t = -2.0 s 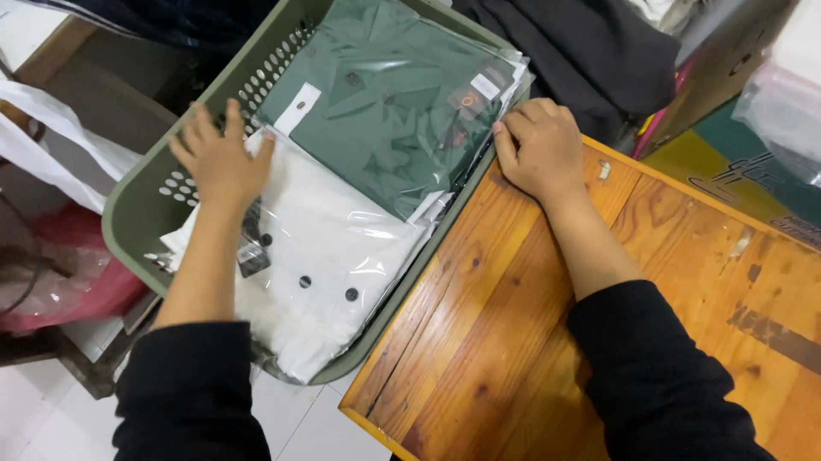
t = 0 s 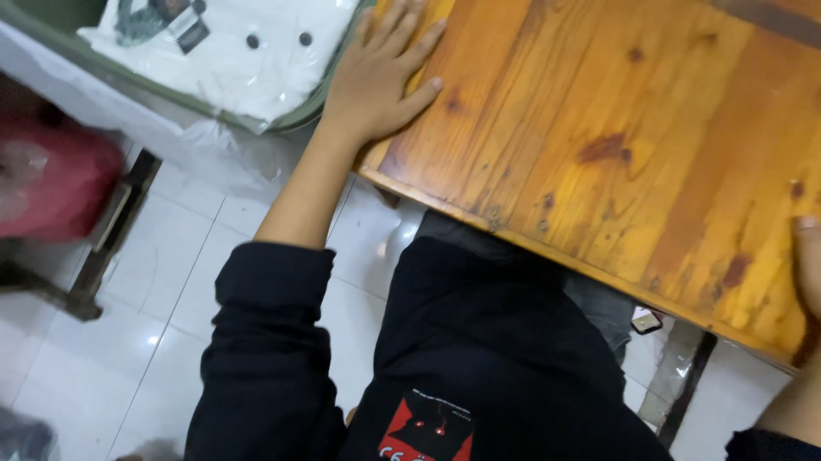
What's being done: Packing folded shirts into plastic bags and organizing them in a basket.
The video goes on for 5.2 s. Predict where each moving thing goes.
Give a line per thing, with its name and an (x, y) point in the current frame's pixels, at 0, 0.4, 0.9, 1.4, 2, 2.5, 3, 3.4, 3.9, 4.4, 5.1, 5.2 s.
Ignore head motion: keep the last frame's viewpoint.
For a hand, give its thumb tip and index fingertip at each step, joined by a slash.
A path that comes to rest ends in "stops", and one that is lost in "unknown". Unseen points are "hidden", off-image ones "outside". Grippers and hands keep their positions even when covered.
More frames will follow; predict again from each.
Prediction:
folded dark green shirt: hidden hidden outside outside outside outside outside (705, 142) (619, 191) (629, 203) (641, 212) (654, 201)
clear plastic bag with white stickers: hidden hidden outside outside outside outside outside (683, 151) (607, 204) (613, 220) (613, 237) (621, 231)
left hand: (440, 79)/(444, 19) (443, 71)/outside (443, 74)/outside (438, 73)/outside outside outside outside (607, 132)/(626, 115) (548, 82)/(533, 40) (580, 80)/(581, 84) (567, 91)/(572, 75) (563, 87)/(565, 67)
right hand: (805, 215)/(802, 184) (802, 218)/outside (810, 219)/outside (808, 227)/outside outside outside outside/(803, 443) outside (790, 188)/(811, 164) (794, 182)/(797, 163) outside outside

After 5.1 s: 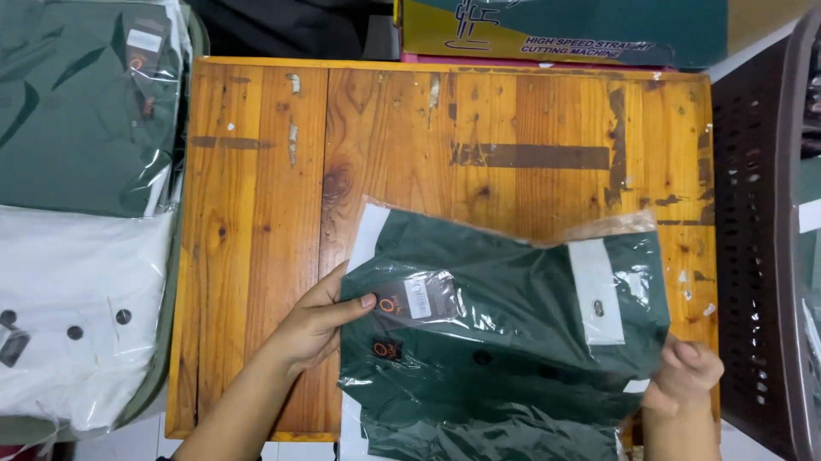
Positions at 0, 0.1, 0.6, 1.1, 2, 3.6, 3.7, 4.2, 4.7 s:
folded dark green shirt: (500, 339) (501, 339) (433, 280) (418, 274) (426, 265) (602, 169) stops
clear plastic bag with white stickers: (500, 339) (501, 339) (448, 279) (457, 276) (460, 262) (340, 268) (344, 252) (402, 268) (402, 289)
left hand: (373, 303)/(383, 262) (367, 303)/(374, 258) (313, 236)/(300, 198) (297, 233)/(289, 197) (255, 222)/(285, 199) unknown
right hand: (681, 353)/(676, 384) (694, 344)/(683, 361) (601, 313)/(663, 226) (642, 319)/(649, 225) (553, 257)/(549, 224) (481, 269)/(467, 249) (489, 280)/(476, 260) (526, 343)/(488, 308) (558, 264)/(548, 272)

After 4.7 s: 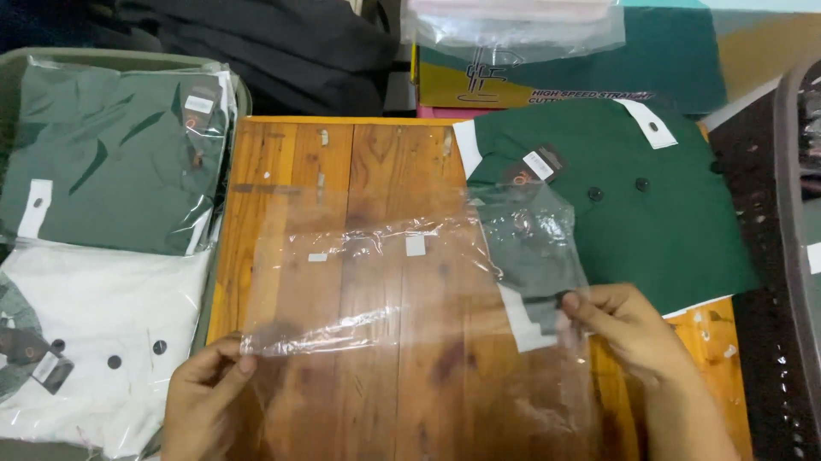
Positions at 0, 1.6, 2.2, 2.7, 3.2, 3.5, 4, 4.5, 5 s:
clear plastic bag with white stickers: (417, 327) (435, 307) (432, 319) (440, 331) (422, 387) (393, 418) (297, 458) outside outside
left hand: (253, 360)/(255, 360) (269, 410)/(292, 396) (349, 308)/(346, 279) (345, 303)/(340, 279) (292, 351)/(298, 352) (272, 395)/(268, 404) outside outside outside
right hand: (568, 302)/(559, 310) (590, 327)/(566, 317) (496, 257)/(482, 219) (494, 255)/(487, 228) (489, 289)/(481, 279) (449, 331)/(494, 330) (409, 376)/(405, 357) outside outside

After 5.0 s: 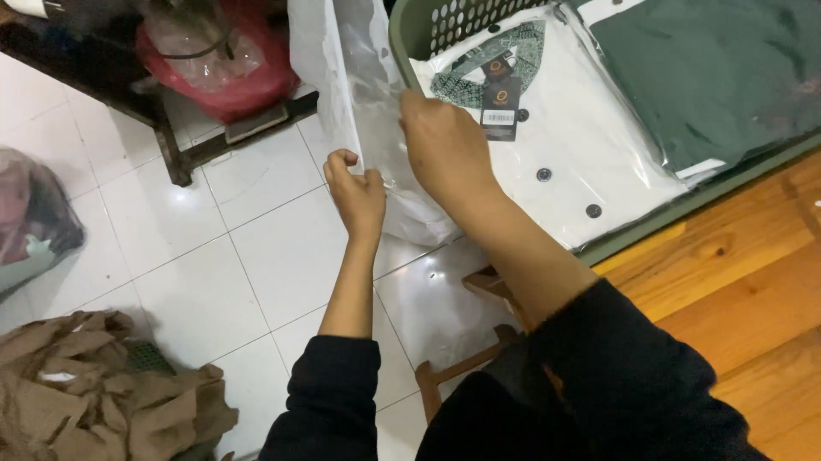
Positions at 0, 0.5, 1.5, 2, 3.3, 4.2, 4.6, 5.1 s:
clear plastic bag with white stickers: (378, 128) (395, 133) hidden hidden hidden hidden hidden hidden
large white bag: (349, 115) (368, 89) hidden hidden hidden hidden hidden hidden
left hand: (366, 179)/(353, 161) (361, 180)/(350, 159) outside outside outside outside outside outside
right hand: (408, 125)/(414, 113) (378, 198)/(382, 157) outside outside outside outside outside outside

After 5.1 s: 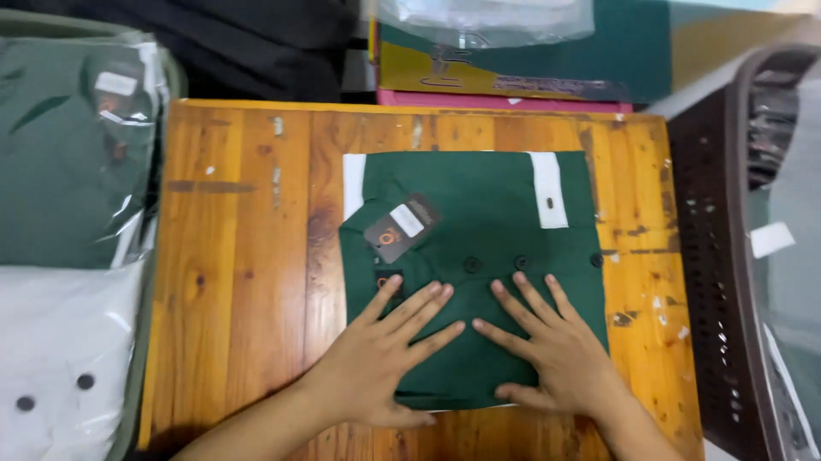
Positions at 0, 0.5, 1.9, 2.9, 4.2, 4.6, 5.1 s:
folded dark green shirt: (475, 275) (477, 261) (475, 278) (475, 278) (475, 278) (501, 288) (538, 338)
plain clear plastic bag: hidden hidden outside (607, 329) (332, 306) (286, 250) (339, 311)
left hand: (438, 423)/(465, 325) (407, 362)/(410, 361) (521, 416)/(485, 391) (579, 282)/(556, 217) (459, 374)/(457, 291) (393, 301)/(387, 237) (373, 298)/(384, 256)
right hand: (493, 398)/(470, 326) (510, 381)/(488, 354) outside (526, 458)/(526, 454) (450, 341)/(431, 279) (495, 324)/(493, 258) (550, 359)/(544, 309)

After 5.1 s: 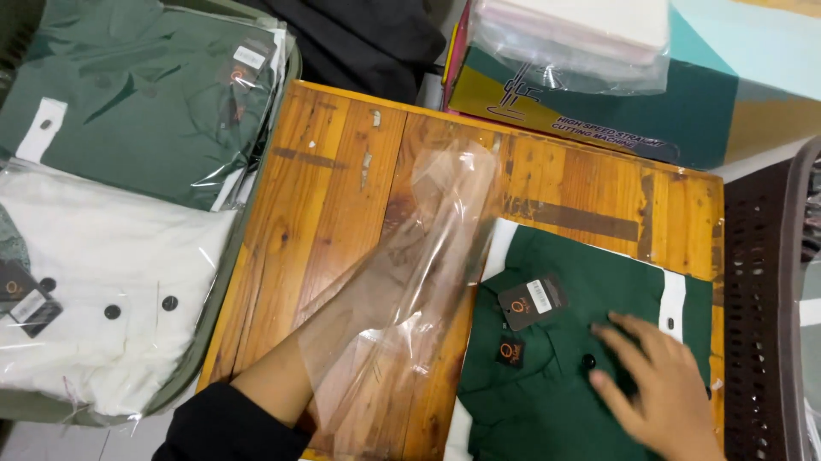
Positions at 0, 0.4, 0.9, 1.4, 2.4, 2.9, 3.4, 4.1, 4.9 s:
plain clear plastic bag: (404, 288) (413, 274) (364, 227) (352, 247) (357, 250) (364, 234) (367, 218) (376, 198) (377, 190)
left hand: (437, 284)/(454, 247) (370, 229)/(404, 211) (285, 200)/(335, 163) (243, 208)/(285, 170) (287, 183)/(246, 117) (345, 227)/(322, 176) (472, 312)/(458, 248) (445, 272)/(456, 259) (439, 261)/(434, 235)
right hand: (593, 374)/(591, 328) (479, 257)/(512, 218) (478, 220)/(482, 209) (449, 234)/(467, 199) (461, 233)/(486, 193) (469, 247)/(471, 219) (551, 264)/(558, 228) (547, 266)/(548, 255) (544, 268)/(549, 248)

